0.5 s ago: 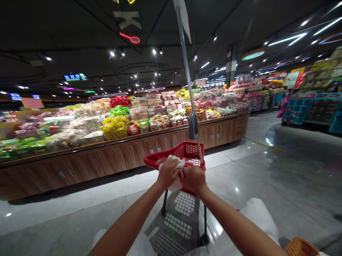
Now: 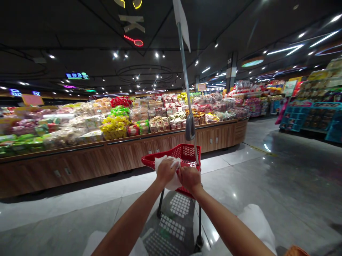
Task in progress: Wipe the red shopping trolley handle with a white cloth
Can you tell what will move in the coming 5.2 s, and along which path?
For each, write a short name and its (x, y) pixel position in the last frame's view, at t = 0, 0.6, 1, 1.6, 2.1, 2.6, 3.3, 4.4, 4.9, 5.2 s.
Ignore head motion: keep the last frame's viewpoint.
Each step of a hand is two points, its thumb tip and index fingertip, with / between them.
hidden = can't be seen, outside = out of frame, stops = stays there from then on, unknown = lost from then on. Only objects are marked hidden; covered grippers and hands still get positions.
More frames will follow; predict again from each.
red shopping trolley with flag: (181, 164) (178, 168) (175, 169) (174, 171) (173, 171) (173, 171) (173, 169) (163, 168) (165, 174) (163, 177)
white cloth: (170, 173) (163, 172) (159, 173) (156, 176) (166, 175) (159, 172) (156, 173) (169, 186) (167, 185) (172, 187)
left hand: (176, 162)/(176, 162) (171, 162)/(171, 161) (161, 158)/(161, 161) (161, 159)/(157, 163) (174, 161)/(171, 163) (162, 161)/(161, 161) (157, 159)/(155, 163) (170, 174)/(172, 174) (166, 173)/(167, 176) (169, 175)/(171, 176)
right hand: (179, 170)/(180, 172) (184, 166)/(184, 171) (185, 166)/(186, 171) (185, 166)/(186, 170) (184, 166)/(186, 170) (184, 165)/(185, 169) (184, 162)/(185, 167) (178, 167)/(179, 174) (185, 163)/(188, 170) (175, 176)/(178, 179)

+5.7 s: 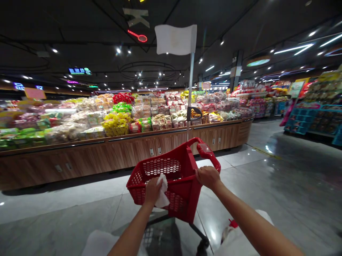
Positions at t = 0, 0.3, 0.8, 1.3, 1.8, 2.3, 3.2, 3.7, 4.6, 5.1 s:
red shopping trolley with flag: (168, 181) (167, 181) (168, 181) (166, 182) (171, 183) (174, 181) (180, 172) (182, 170) (181, 176) (180, 176)
white cloth: (162, 192) (189, 187) (165, 192) (186, 188) (146, 202) (154, 205) (161, 193) (163, 197) (165, 194) (178, 192)
left hand: (161, 180)/(162, 178) (192, 172)/(193, 167) (168, 186)/(168, 182) (191, 181)/(192, 173) (152, 193)/(155, 186) (154, 199)/(160, 191) (159, 194)/(165, 188) (173, 197)/(178, 196) (168, 188)/(169, 187) (180, 187)/(182, 186)
right hand: (196, 170)/(200, 175) (197, 170)/(200, 174) (197, 170)/(201, 174) (196, 171)/(199, 175) (198, 166)/(197, 166) (188, 186)/(180, 175) (186, 204)/(186, 193) (178, 206)/(180, 199) (195, 199)/(200, 203) (192, 196)/(191, 193)

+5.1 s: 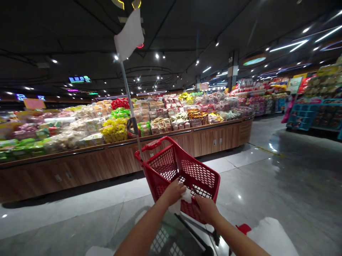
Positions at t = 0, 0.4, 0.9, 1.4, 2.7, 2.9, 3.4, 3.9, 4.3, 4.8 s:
red shopping trolley with flag: (181, 181) (174, 185) (169, 186) stops
white cloth: (180, 199) (151, 188) (162, 196) (165, 199) (183, 194) (179, 197) (183, 202) (166, 196) (173, 199) (143, 185)
left hand: (181, 193)/(183, 192) (153, 185)/(154, 182) (183, 194)/(181, 187) (172, 192)/(170, 184) (177, 186)/(177, 181) (172, 184)/(173, 184) (193, 194)/(189, 193) (166, 196)/(166, 192) (178, 196)/(174, 191) (150, 187)/(151, 184)
right hand: (194, 203)/(193, 200) (197, 196)/(197, 198) (195, 199)/(193, 198) (194, 199)/(193, 198) unknown

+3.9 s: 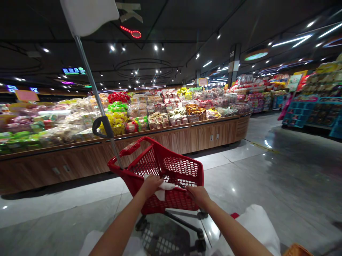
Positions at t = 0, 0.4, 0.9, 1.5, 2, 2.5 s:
white cloth: (161, 188) (168, 190) (139, 178) (165, 187) (132, 177) (119, 171)
left hand: (161, 188)/(161, 184) (173, 188)/(169, 183) (146, 180)/(147, 177) (172, 184)/(175, 182) (123, 183)/(136, 181) (116, 176)/(123, 170)
right hand: (188, 191)/(186, 190) (188, 190)/(187, 191) (190, 190)/(190, 193) (180, 192)/(173, 176) (193, 185)/(190, 181) (181, 179)/(177, 169)

